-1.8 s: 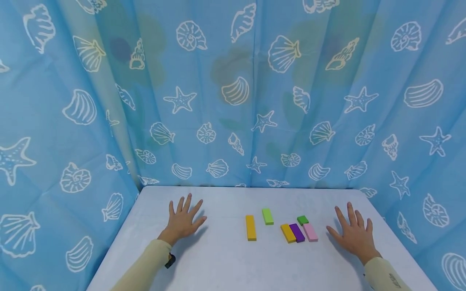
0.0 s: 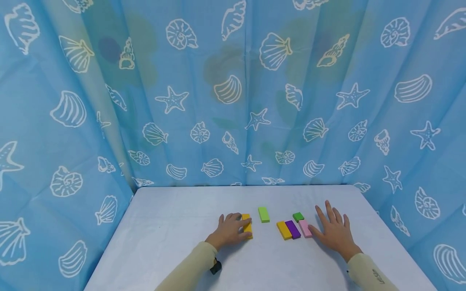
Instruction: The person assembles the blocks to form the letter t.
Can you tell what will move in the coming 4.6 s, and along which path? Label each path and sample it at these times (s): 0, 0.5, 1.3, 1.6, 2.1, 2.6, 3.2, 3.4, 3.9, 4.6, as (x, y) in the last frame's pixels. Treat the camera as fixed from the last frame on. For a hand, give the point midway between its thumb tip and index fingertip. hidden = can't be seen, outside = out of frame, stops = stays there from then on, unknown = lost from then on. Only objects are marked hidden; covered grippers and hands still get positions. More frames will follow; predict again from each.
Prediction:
long yellow block: (248, 226) (242, 228) (236, 231) (237, 232) (237, 231) (237, 231) (237, 231) (237, 231) (237, 231) hidden
light green block: (264, 214) (264, 214) (264, 214) (264, 214) (264, 214) (264, 214) (263, 212) (261, 212) (257, 213) (251, 214)
left hand: (255, 223) (249, 225) (243, 229) stops
right hand: (312, 215) (311, 214) (299, 207) (290, 204) (278, 204) (269, 205) (263, 209) (263, 211) (259, 212) (257, 209)

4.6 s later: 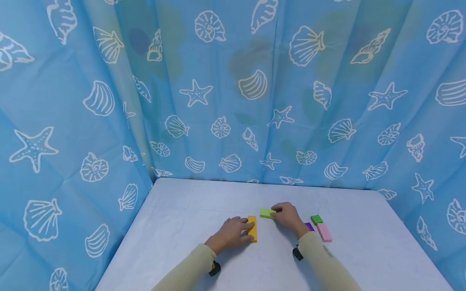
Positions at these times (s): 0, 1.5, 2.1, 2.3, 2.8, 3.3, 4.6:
light green block: (268, 213) (250, 210) (246, 210) stops
right hand: (273, 209) (257, 206) (254, 206) stops

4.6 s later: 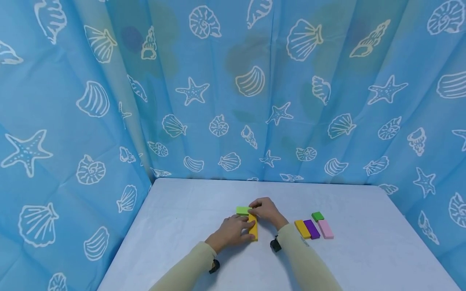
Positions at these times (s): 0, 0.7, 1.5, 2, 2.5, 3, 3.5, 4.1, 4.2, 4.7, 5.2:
right hand: (252, 206) (253, 206) (260, 203) (265, 206) (270, 209) (284, 212) (296, 217) (298, 225) (298, 225) (298, 227) (294, 222)

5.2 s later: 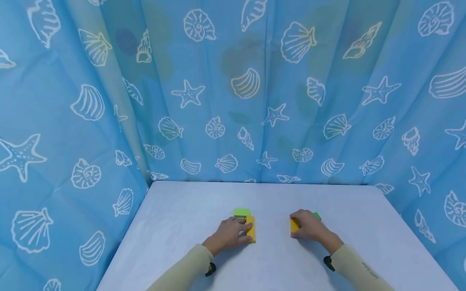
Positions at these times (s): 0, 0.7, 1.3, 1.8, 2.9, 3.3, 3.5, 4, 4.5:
short yellow block: (295, 226) (287, 217) (285, 216) (284, 217) (278, 212) (275, 210) (273, 210) (269, 210) (267, 210)
right hand: (291, 223) (284, 215) (285, 212) (286, 214) (281, 209) (277, 207) (277, 207) (272, 207) (271, 206)

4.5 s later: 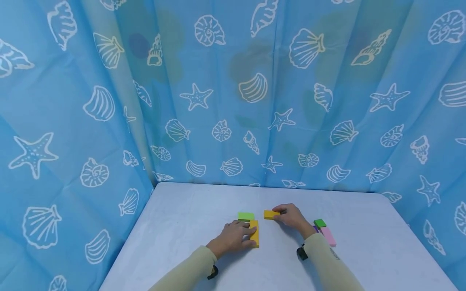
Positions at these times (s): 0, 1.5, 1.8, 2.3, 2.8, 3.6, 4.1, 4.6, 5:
short yellow block: (272, 215) (267, 216) (266, 217) (265, 217) stops

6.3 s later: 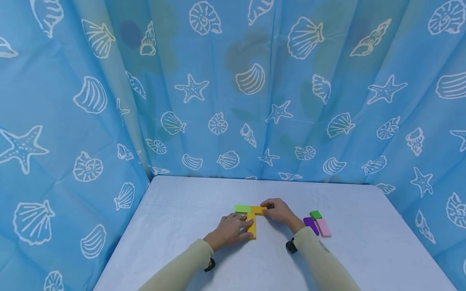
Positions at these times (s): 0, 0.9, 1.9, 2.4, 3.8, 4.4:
right hand: (264, 207) (264, 207) (264, 207) (264, 207) (284, 205) (296, 209)

